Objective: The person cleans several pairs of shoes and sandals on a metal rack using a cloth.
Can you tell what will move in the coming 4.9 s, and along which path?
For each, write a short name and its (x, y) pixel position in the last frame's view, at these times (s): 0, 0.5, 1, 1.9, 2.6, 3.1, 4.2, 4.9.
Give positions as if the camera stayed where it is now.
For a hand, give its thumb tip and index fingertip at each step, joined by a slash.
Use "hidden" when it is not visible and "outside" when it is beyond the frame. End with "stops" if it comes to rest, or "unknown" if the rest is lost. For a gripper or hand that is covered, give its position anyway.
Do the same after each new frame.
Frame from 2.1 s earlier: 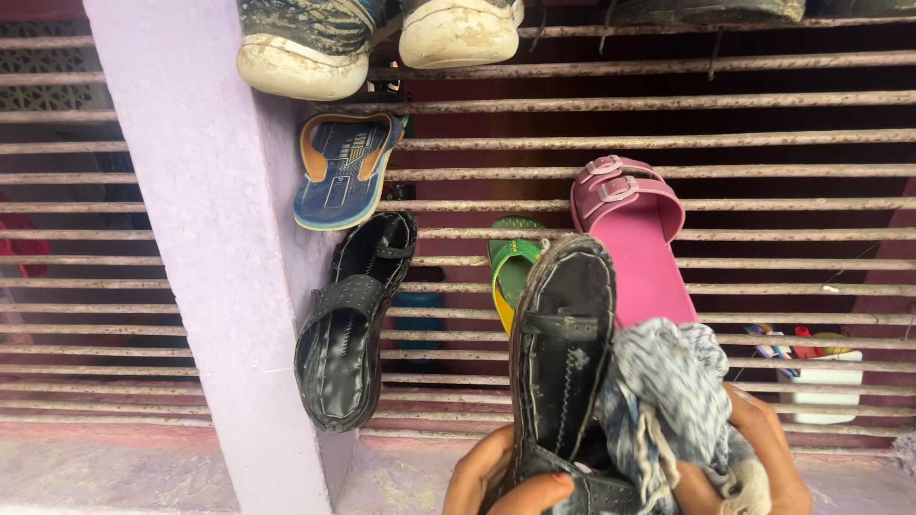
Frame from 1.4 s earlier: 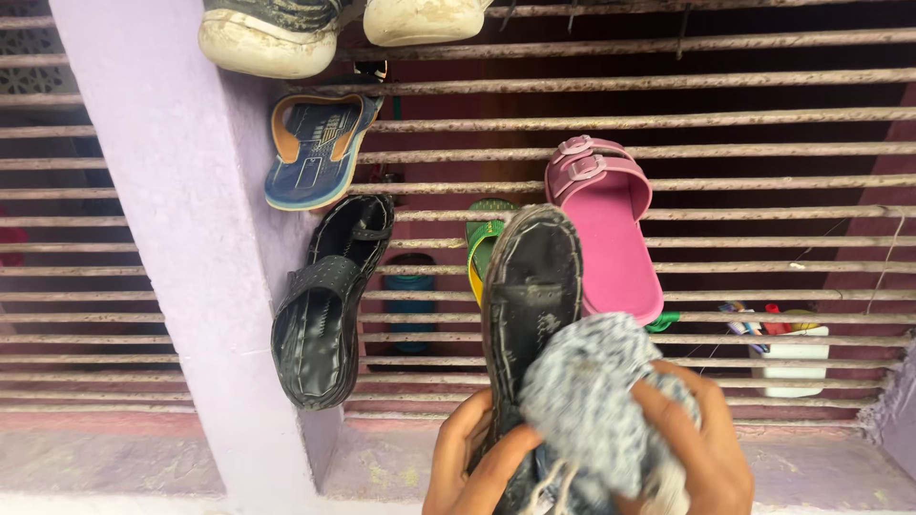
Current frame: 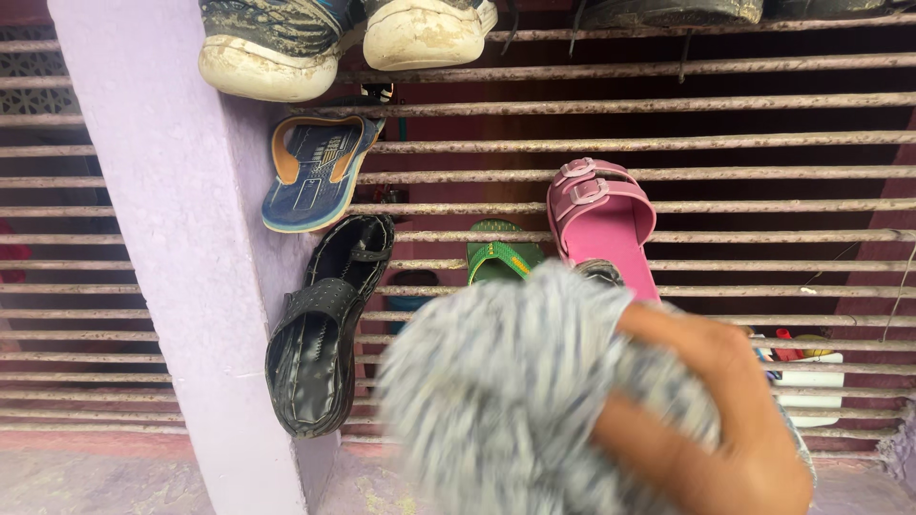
black toe-loop sandal: (598, 278) (574, 447) (579, 469) (566, 447) (515, 314) (512, 265) (477, 331) (491, 424)
blue and white patterned cloth: (522, 393) (580, 310) (551, 356) (577, 327) (493, 446) (518, 402) (522, 450) (594, 427)
left hand: (557, 455)/(545, 413) (566, 474)/(557, 427) (566, 443)/(547, 396) (529, 465)/(537, 420) (494, 474)/(483, 423) (497, 462)/(491, 423) (488, 452)/(462, 398) (508, 479)/(464, 394)
right hand: (576, 450)/(577, 393) (606, 346)/(600, 290) (599, 382)/(593, 328) (590, 310)/(617, 264) (537, 508)/(521, 452) (567, 453)/(563, 382) outside/(560, 469) outside/(640, 462)

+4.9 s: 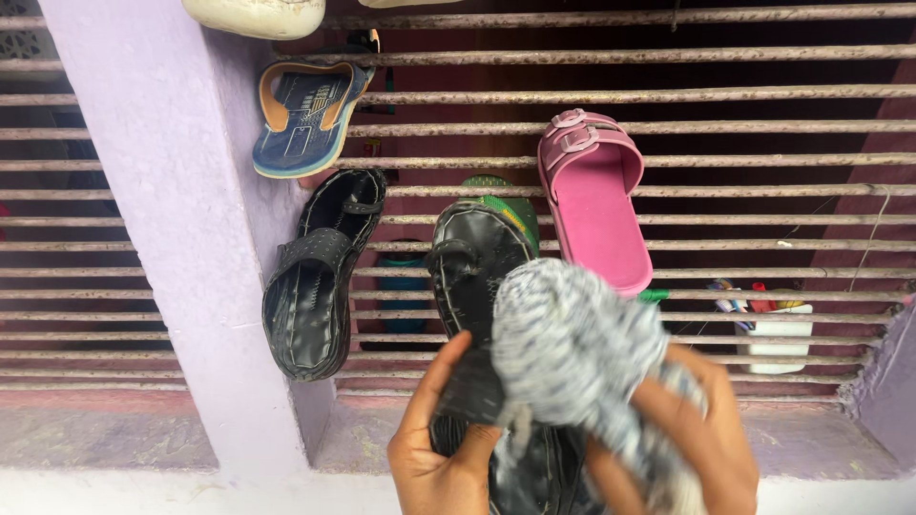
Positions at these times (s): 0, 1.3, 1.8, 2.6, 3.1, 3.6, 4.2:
black toe-loop sandal: (490, 365) (484, 298) (570, 381) (569, 470) (600, 412) (562, 425) (530, 370)
blue and white patterned cloth: (587, 365) (577, 392) (664, 331) (578, 362) (676, 322) (610, 331) (607, 316)
left hand: (505, 413)/(463, 337) (491, 351)/(443, 272) (550, 420)/(527, 343) (538, 469)/(556, 434) (564, 479)/(582, 443) (524, 439)/(547, 392) (516, 410)/(504, 343)
right hand: (608, 443)/(628, 394) (618, 426)/(639, 370) (693, 367)/(704, 305) (618, 407)/(617, 345) (696, 334)/(719, 271) (632, 370)/(643, 307) (627, 364)/(633, 310)

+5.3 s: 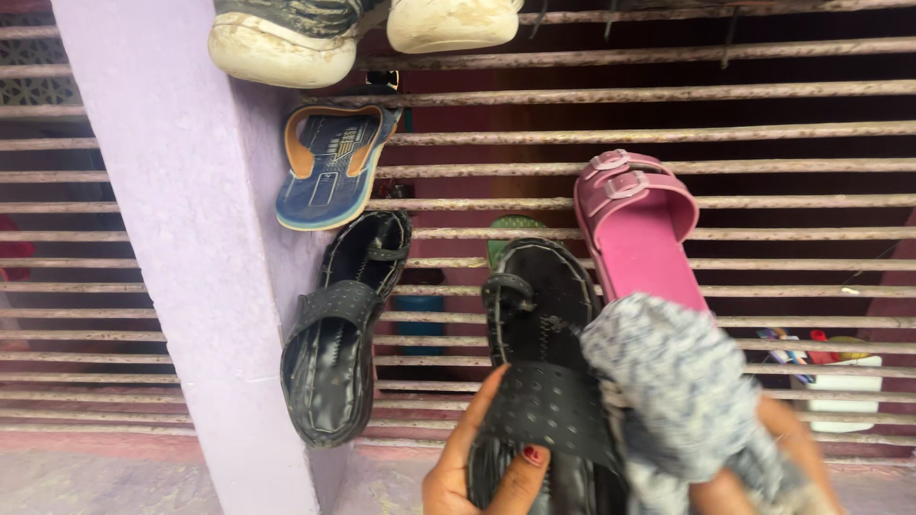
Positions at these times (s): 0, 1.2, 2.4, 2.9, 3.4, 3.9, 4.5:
black toe-loop sandal: (547, 393) (487, 353) (462, 305) (445, 305) (462, 327) stops
blue and white patterned cloth: (673, 393) (596, 393) (535, 374) (525, 347) (521, 280) (501, 232) (514, 215)
left hand: (541, 446)/(505, 373) (451, 334)/(420, 275) (444, 278)/(416, 240) (440, 316)/(410, 245) (452, 274)/(457, 221) (467, 215)/(443, 133) (472, 189)/(450, 108)
right hand: (695, 421)/(695, 377) (546, 400)/(541, 378) (498, 364)/(497, 349) (522, 343)/(529, 318) (540, 266)/(562, 229) (517, 181)/(533, 137) (516, 126)/(543, 79)

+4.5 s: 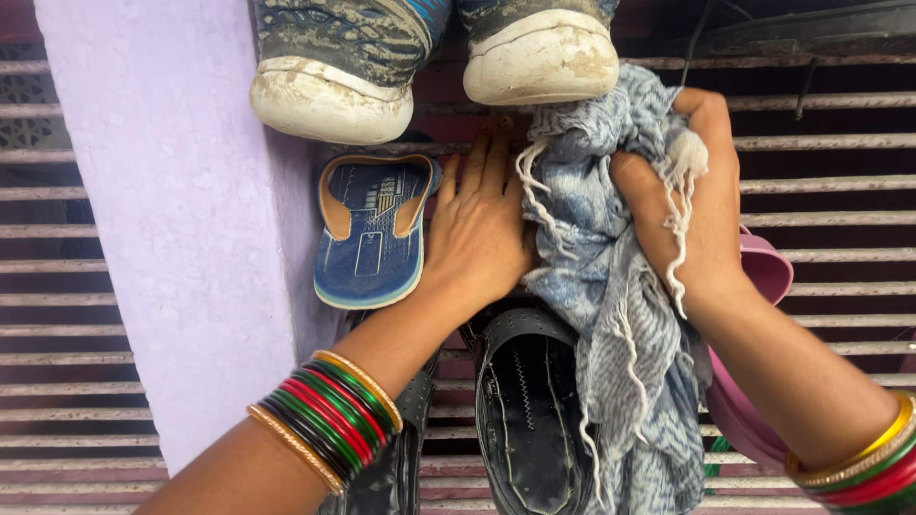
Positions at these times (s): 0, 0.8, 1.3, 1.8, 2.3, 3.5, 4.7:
blue and white patterned cloth: (615, 272) (642, 244) (648, 250) (704, 265) (692, 256) (760, 298) (785, 306)
left hand: (540, 233)/(520, 138) (578, 215)/(542, 132) (571, 214)/(533, 140) (572, 209)/(529, 143) (615, 222)/(644, 143) (625, 234)/(671, 133) (702, 186)/(679, 132)
right hand: (623, 164)/(660, 107) (654, 91)/(659, 30) (652, 168)/(648, 90) (807, 149)/(811, 101) (739, 170)/(743, 104) (722, 211)/(792, 142) (744, 174)/(763, 132)

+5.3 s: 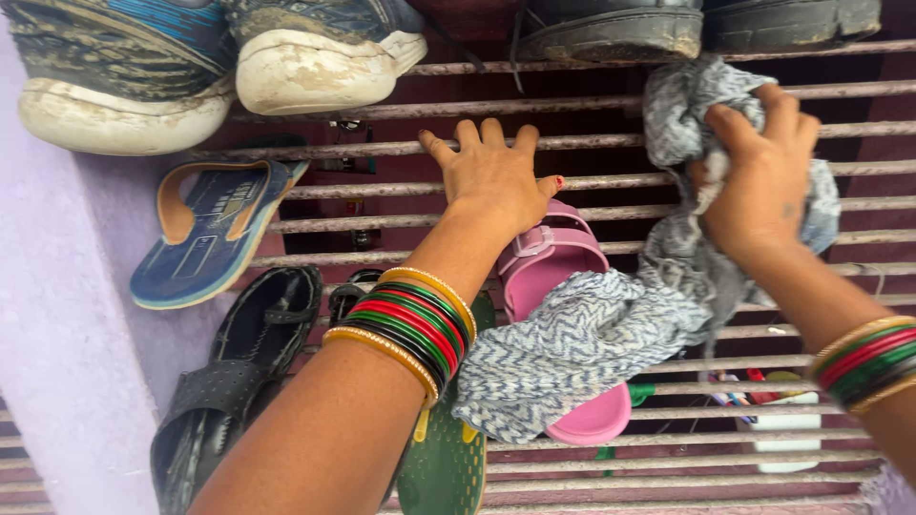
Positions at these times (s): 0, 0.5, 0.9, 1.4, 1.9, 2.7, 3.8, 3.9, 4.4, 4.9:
blue and white patterned cloth: (673, 265) (688, 272) (699, 278) (684, 283) (759, 273) (810, 286) (855, 272) (872, 271) (913, 282) (858, 303)
left hand: (559, 184)/(524, 132) (556, 186)/(518, 128) (549, 192)/(511, 129) (551, 189)/(513, 127) (559, 199)/(513, 134) (631, 208)/(568, 140) (694, 203)/(643, 139) (692, 206)/(641, 141) (685, 209)/(634, 141) (675, 210)/(636, 137)
right hand: (703, 166)/(704, 124) (700, 172)/(698, 126) (733, 170)/(740, 117) (672, 173)/(667, 116) (763, 176)/(771, 129) (747, 166)/(750, 107) (862, 140)/(869, 95) (901, 137)/(913, 95) outside (802, 185)/(832, 135)

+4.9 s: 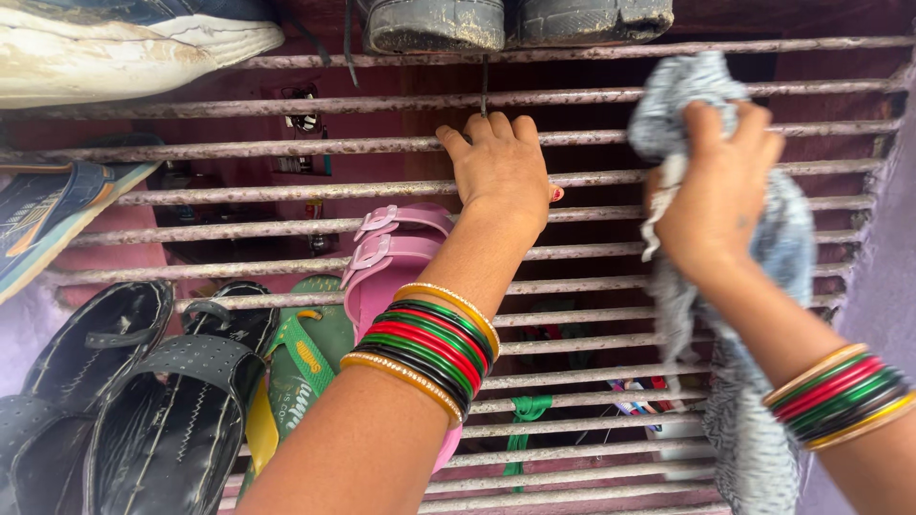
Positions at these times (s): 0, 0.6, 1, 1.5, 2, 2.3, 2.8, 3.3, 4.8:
blue and white patterned cloth: (723, 293) (621, 322) (621, 298) (592, 331) (664, 301) (577, 304) (662, 299) (578, 304) (608, 250)
left hand: (551, 202)/(508, 128) (520, 189)/(504, 127) (548, 196)/(504, 130) (516, 179)/(508, 127) (559, 197)/(508, 132) (549, 193)/(508, 127) (560, 194)/(508, 130) (521, 176)/(512, 128) (525, 185)/(500, 142)
right hand: (669, 173)/(689, 120) (589, 245)/(612, 187) (593, 254)/(656, 198) (584, 275)/(580, 237) (660, 273)/(684, 222) (584, 314)/(572, 270) (660, 300)/(675, 248) (574, 303)/(571, 248) (572, 135)/(557, 65)

